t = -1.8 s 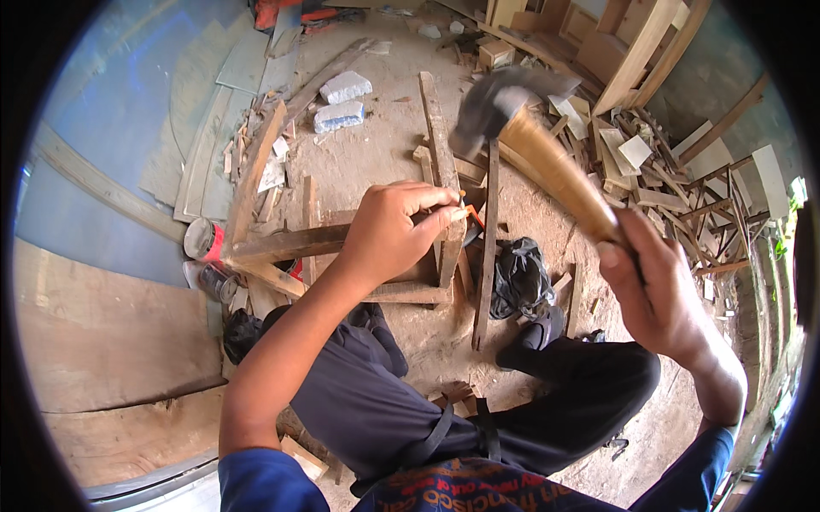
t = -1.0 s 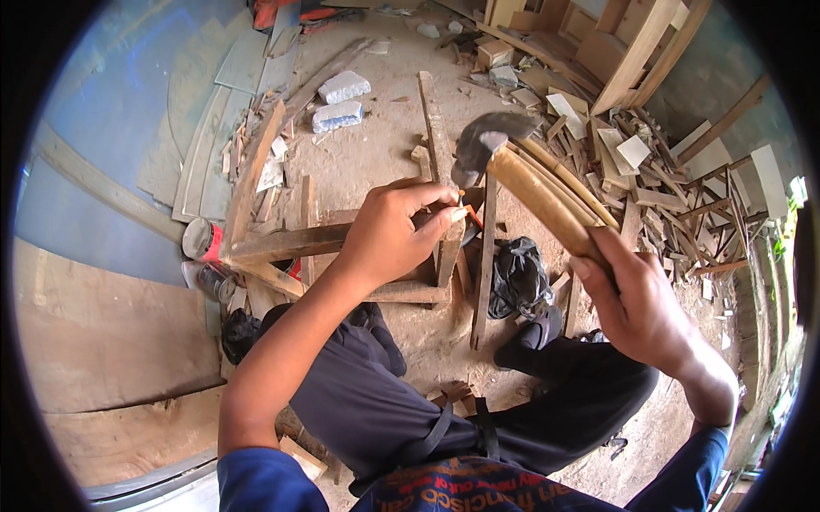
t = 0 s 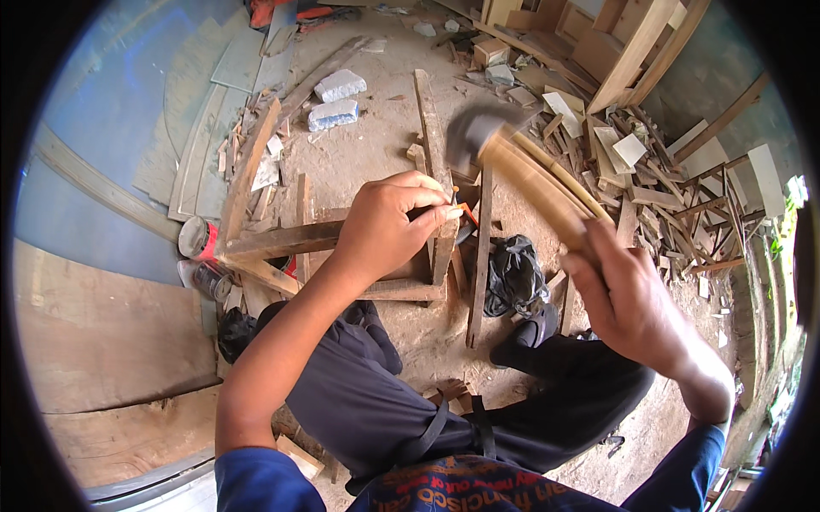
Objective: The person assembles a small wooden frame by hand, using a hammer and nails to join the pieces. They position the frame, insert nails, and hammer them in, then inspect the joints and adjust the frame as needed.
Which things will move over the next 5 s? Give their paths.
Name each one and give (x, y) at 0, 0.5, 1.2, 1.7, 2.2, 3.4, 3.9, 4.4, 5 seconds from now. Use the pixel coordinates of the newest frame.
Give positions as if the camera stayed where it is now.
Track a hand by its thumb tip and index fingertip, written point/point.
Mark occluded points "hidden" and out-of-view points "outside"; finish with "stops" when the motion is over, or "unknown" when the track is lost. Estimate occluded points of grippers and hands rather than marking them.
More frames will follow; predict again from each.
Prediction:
claw hammer with wooden handle: (528, 186) (541, 174) (602, 88) (547, 182) (530, 213) (606, 189) (627, 116) (542, 215) (566, 199)
left hand: (445, 212)/(442, 203) (450, 233)/(436, 193) (439, 258)/(393, 235) (442, 258)/(395, 235) (435, 258)/(392, 236) (432, 257)/(393, 241) (430, 256)/(390, 243) (435, 262)/(392, 238) (437, 262)/(393, 239)
right hand: (580, 261)/(582, 234) (583, 270)/(581, 237) (636, 230)/(606, 197) (588, 266)/(586, 259) (576, 283)/(586, 277) (612, 270)/(606, 264) (624, 247)/(613, 257) (584, 283)/(587, 278) (585, 284)/(592, 289)

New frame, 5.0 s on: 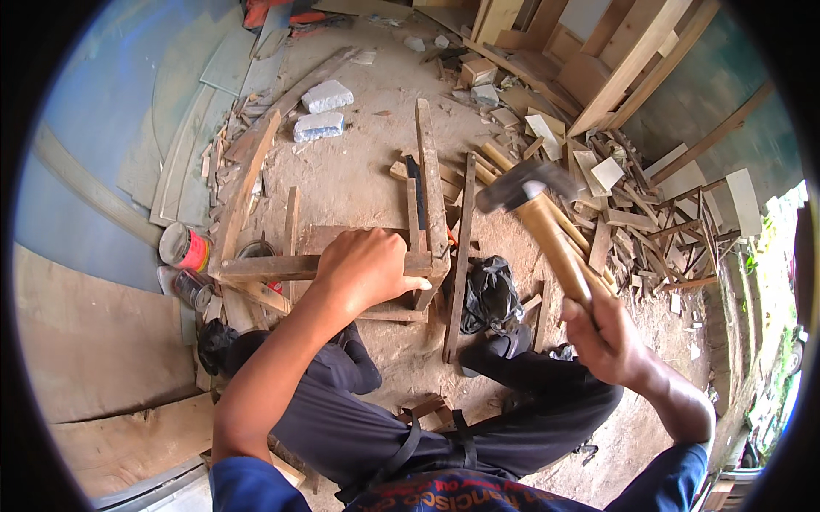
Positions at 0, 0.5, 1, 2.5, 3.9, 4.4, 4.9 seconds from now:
claw hammer with wooden handle: (548, 237) (525, 272) (676, 202) (547, 245) (559, 229) (513, 298) (586, 259)
right hand: (561, 314)/(567, 317) (552, 327)/(563, 329) (595, 310)/(586, 313) (563, 326)/(571, 324) (569, 318)/(572, 325) (555, 354)/(561, 352) (578, 344)/(572, 354)

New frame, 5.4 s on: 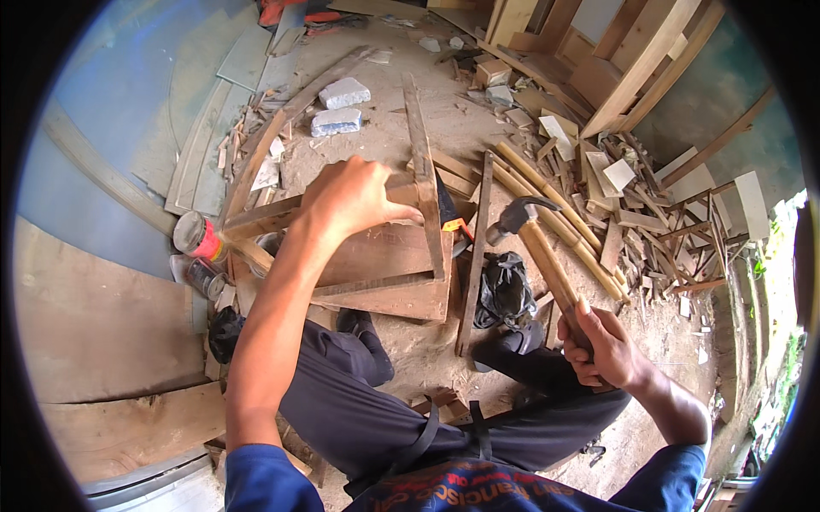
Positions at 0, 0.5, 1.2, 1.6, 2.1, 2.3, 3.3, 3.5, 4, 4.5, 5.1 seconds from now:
claw hammer with wooden handle: (542, 260) (548, 239) (690, 130) (666, 135) (659, 126) (548, 235) (719, 197) (559, 250) (551, 246) (562, 234) (638, 158)
small wooden frame with four legs: (301, 210) (329, 238) (333, 243) (334, 238) (333, 243) (344, 237) (351, 237) (343, 242) (344, 240) (343, 242) (335, 243)
left hand: (415, 222)/(373, 194) (435, 255)/(398, 232) (439, 264)/(394, 240) (443, 262)/(399, 237) (441, 263)/(399, 243) (453, 262)/(412, 234) (449, 260)/(409, 239) (445, 265)/(406, 244) (445, 265)/(403, 240) (448, 270)/(405, 245) (438, 267)/(400, 245)
right hand: (585, 296)/(567, 337) (587, 286)/(564, 310) (687, 238)/(627, 296) (689, 209)/(656, 259) (700, 228)/(646, 284) (606, 290)/(584, 323) (673, 273)/(629, 294) (593, 284)/(589, 332) (589, 288)/(587, 334) (605, 281)/(595, 329) (676, 253)/(646, 302)

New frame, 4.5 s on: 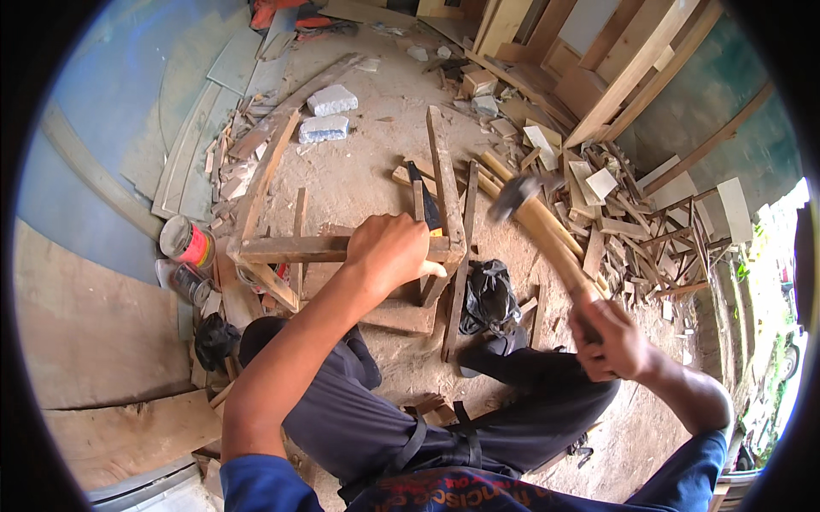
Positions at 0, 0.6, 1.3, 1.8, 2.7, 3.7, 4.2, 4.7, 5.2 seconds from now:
claw hammer with wooden handle: (551, 243) (624, 172) (682, 246) (614, 251) (753, 232) (517, 272) (509, 269) (539, 326) (541, 338)
small wooden frame with four legs: (338, 248) (330, 249) (345, 246) (343, 245) (339, 251) (331, 250) (405, 249) (383, 195) (275, 136)
left hand: (440, 277)/(398, 252) (430, 274)/(393, 252) (438, 274)/(403, 250) (438, 274)/(402, 252) (439, 283)/(406, 259) (436, 280)/(400, 250) (425, 278)/(394, 246) (388, 227)/(374, 186) (117, 82)/(158, 89)
right hand: (591, 286)/(582, 331) (658, 259)/(630, 304) (638, 308)/(599, 326) (591, 324)/(579, 353) (706, 290)/(654, 310) (557, 326)/(548, 356) (537, 307)/(532, 343) (528, 335)/(530, 347) (496, 291)/(512, 269)

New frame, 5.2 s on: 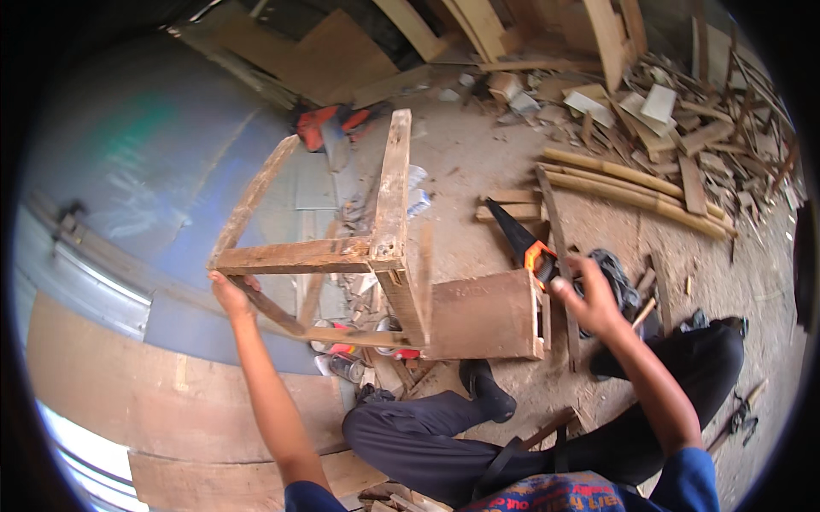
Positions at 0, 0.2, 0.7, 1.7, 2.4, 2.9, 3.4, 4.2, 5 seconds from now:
small wooden frame with four legs: (327, 256) (311, 269) (371, 311) (420, 337) (411, 308) (413, 290) (420, 281) (419, 288) (413, 289)
left hand: (211, 274)/(241, 263) (217, 313)/(248, 290) (287, 371)/(314, 333) (312, 379)/(324, 343) (305, 353)/(333, 336) (297, 339)/(330, 330) (310, 325)/(341, 318) stops
right hand: (558, 292)/(573, 261) (433, 346)/(437, 265) (463, 316)/(460, 297) (489, 354)/(494, 305) (472, 330)/(484, 267) (462, 304)/(475, 253) (491, 283)/(488, 254) (485, 308)/(486, 259) (498, 292)/(496, 261)

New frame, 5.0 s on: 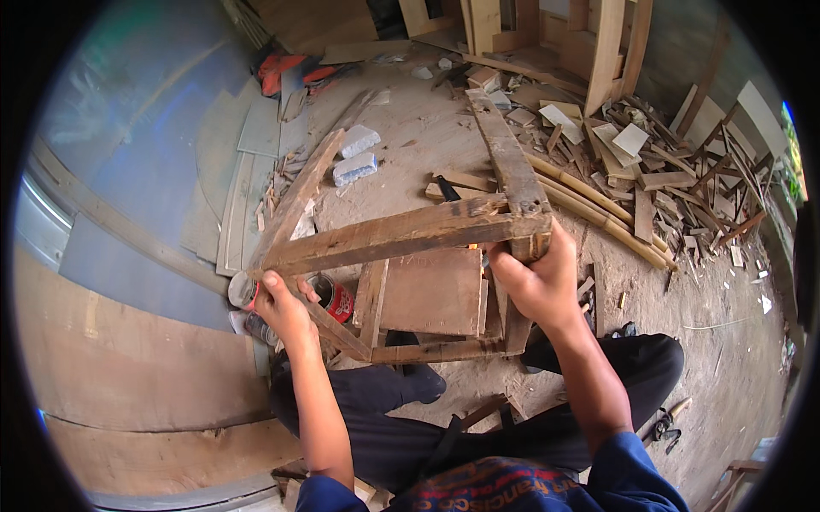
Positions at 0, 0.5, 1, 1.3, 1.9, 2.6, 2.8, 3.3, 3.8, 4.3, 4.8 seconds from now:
small wooden frame with four legs: (391, 236) (388, 277) (384, 276) (383, 277) (401, 314) (435, 312) (449, 319) (394, 189) (458, 311) (419, 202) (454, 179)
left hand: (256, 270)/(286, 268) (242, 304)/(254, 265) (241, 300)/(257, 269) (248, 306)/(264, 277) (253, 354)/(274, 294) (352, 361)/(327, 309) (372, 360)/(337, 316) (238, 247)/(291, 216) (249, 165)/(279, 162) (252, 185)/(307, 171) (289, 158)/(418, 136)
right hand: (495, 253)/(496, 221) (488, 301)/(485, 271) (476, 304)/(475, 275) (475, 298)/(472, 265) (499, 313)/(506, 288) (609, 302)/(560, 257) (617, 302)/(559, 258) (613, 153)/(565, 166) (534, 138)/(501, 152) (535, 102)/(514, 115) (566, 160)/(552, 176)

